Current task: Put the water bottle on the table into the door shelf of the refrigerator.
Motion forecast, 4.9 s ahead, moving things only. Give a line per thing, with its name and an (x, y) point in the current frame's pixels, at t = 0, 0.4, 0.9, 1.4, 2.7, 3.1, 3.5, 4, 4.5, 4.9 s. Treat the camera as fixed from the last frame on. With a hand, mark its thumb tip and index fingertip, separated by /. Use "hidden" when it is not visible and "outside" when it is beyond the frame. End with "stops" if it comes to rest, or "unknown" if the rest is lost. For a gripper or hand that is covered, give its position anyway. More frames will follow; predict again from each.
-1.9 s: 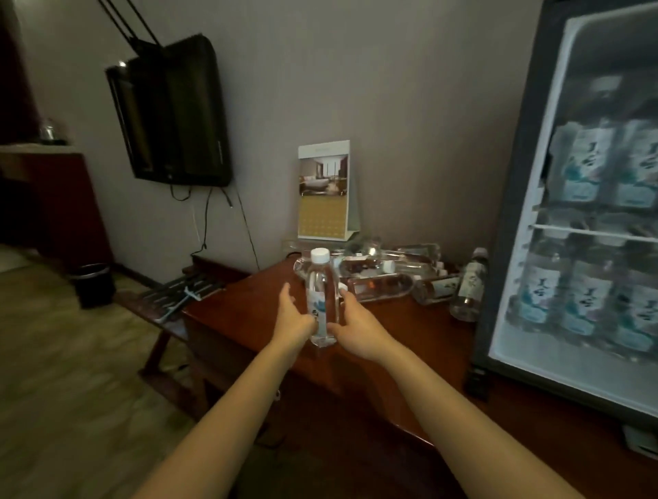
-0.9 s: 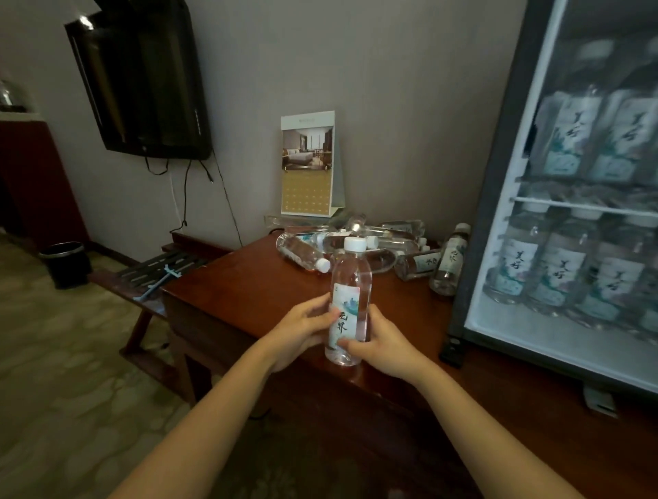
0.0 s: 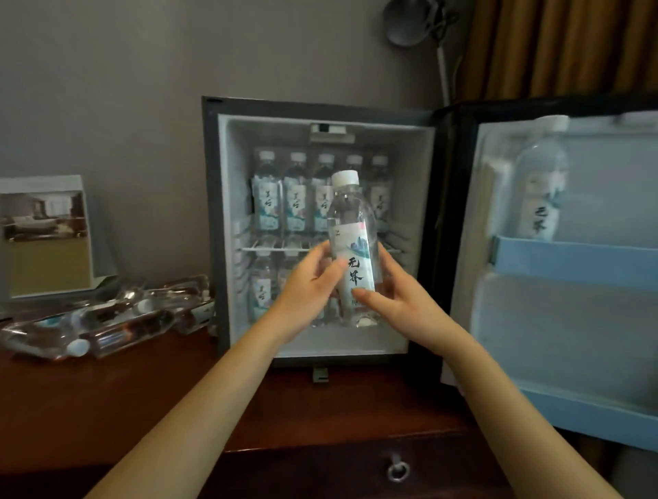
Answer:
clear water bottle with white cap: (355, 250) (489, 193) (651, 120) (593, 185) (602, 196) stops
left hand: (344, 258)/(357, 246) (475, 206)/(487, 186) (656, 125)/(633, 56) (620, 168)/(596, 106) (535, 215)/(529, 155) (348, 320)/(355, 306) (167, 376)/(183, 369) (171, 344)/(171, 328) (193, 313)/(205, 315) (189, 309)/(208, 322)
right hand: (349, 289)/(362, 232) (477, 245)/(503, 179) (605, 190)/outside (576, 231)/(627, 160) (590, 209)/(648, 165) (394, 290)/(391, 281) (224, 365)/(217, 367) (190, 332)/(205, 315) (186, 347)/(221, 316) (179, 344)/(216, 306)

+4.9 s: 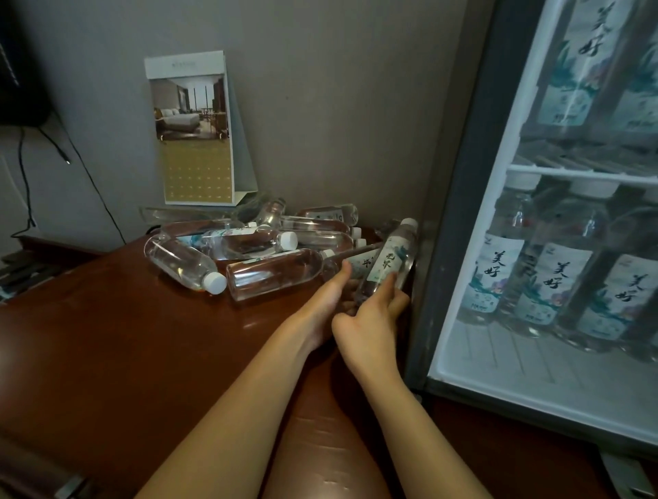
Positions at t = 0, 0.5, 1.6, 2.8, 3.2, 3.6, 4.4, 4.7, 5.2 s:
clear water bottle with white cap: (389, 263) (366, 300) (331, 300) hidden hidden hidden hidden hidden hidden
left hand: (351, 261)/(375, 287) (366, 287)/(357, 301) (344, 317)/(339, 297) unknown
right hand: (336, 317)/(392, 266) (364, 289)/(383, 282) (315, 349)/(331, 277) unknown

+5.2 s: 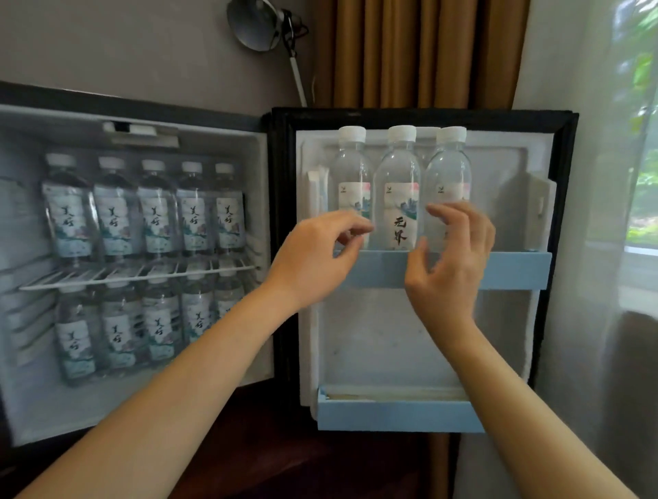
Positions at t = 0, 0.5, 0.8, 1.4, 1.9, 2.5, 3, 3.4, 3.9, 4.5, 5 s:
clear water bottle with white cap: outside outside outside outside outside outside outside outside outside outside (303, 290)
left hand: (358, 235)/(373, 224) (149, 274)/(166, 270) outside outside outside outside outside outside outside (8, 414)/(24, 403) (333, 279)/(311, 259)
right hand: (426, 240)/(430, 209) (213, 298)/(200, 294) (39, 365)/(29, 369) outside outside outside outside outside outside outside/(21, 423) (285, 341)/(314, 279)

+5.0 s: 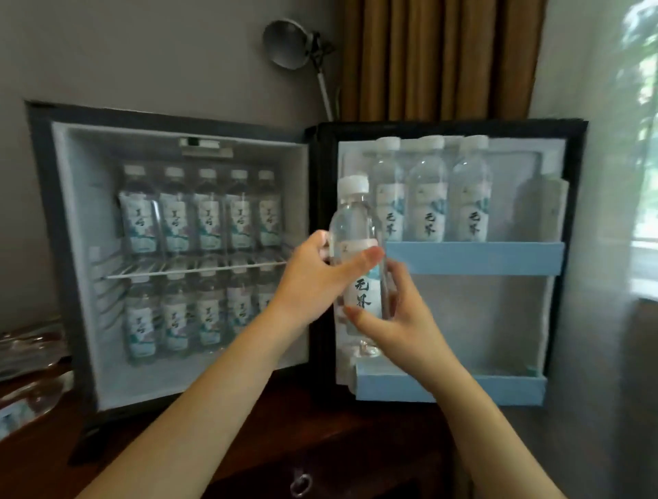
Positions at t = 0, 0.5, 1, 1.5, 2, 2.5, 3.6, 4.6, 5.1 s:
clear water bottle with white cap: (359, 268) (543, 142) (516, 201) (519, 203) (516, 198) stops
clear water bottle with white cap: (26, 407) (26, 407) (26, 407) (26, 407) (26, 407) (26, 407) outside (5, 431) outside
left hand: (386, 256)/(359, 246) (580, 127)/(538, 120) (549, 146)/(524, 116) (516, 159)/(518, 125) (358, 238)/(364, 238) (118, 342)/(127, 336) outside outside outside
right hand: (342, 310)/(361, 262) (516, 189)/(550, 140) (500, 217)/(534, 164) (522, 226)/(541, 193) (415, 283)/(399, 278) (200, 346)/(189, 347) (9, 408)/(34, 396) outside/(65, 365) outside

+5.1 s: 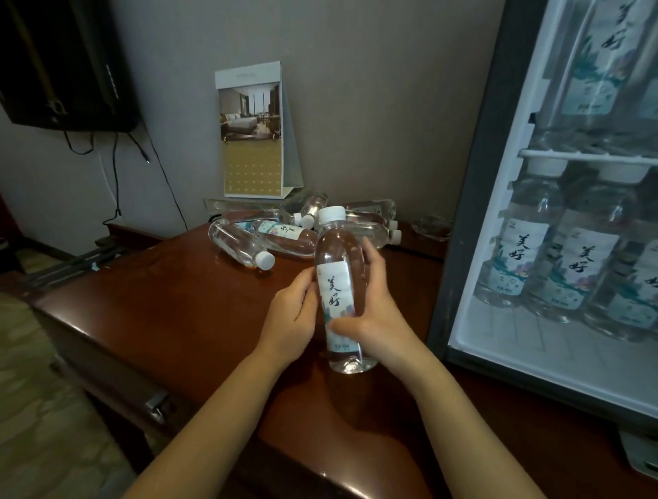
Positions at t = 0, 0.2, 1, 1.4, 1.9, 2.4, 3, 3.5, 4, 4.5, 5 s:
clear water bottle with white cap: (342, 290) (346, 290) (466, 387) hidden hidden hidden hidden hidden hidden hidden hidden
left hand: (319, 280)/(334, 270) (333, 284)/(340, 270) (479, 418)/(478, 340) unknown
right hand: (322, 324)/(362, 233) (315, 331)/(362, 235) (413, 436)/(460, 311) unknown

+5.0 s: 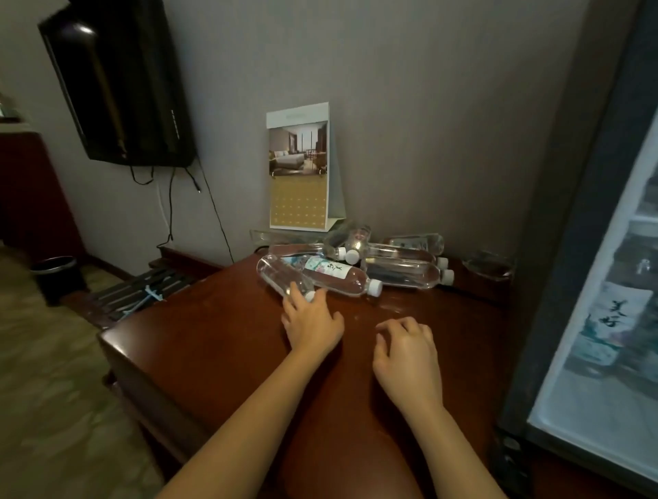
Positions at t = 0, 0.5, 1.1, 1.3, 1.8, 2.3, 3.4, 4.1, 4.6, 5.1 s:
clear water bottle with white cap: (336, 276) (335, 275) (361, 305) (358, 310) (361, 344) (455, 414) hidden hidden hidden hidden
left hand: (336, 310)/(323, 285) (360, 290)/(370, 268) (373, 328)/(381, 301) (370, 284)/(365, 261) (388, 285)/(389, 286) (452, 389)/(446, 351) unknown
right hand: (379, 328)/(376, 315) (401, 330)/(395, 317) (373, 349)/(402, 298) (328, 366)/(374, 294) (332, 389)/(367, 326) (425, 458)/(456, 389) unknown

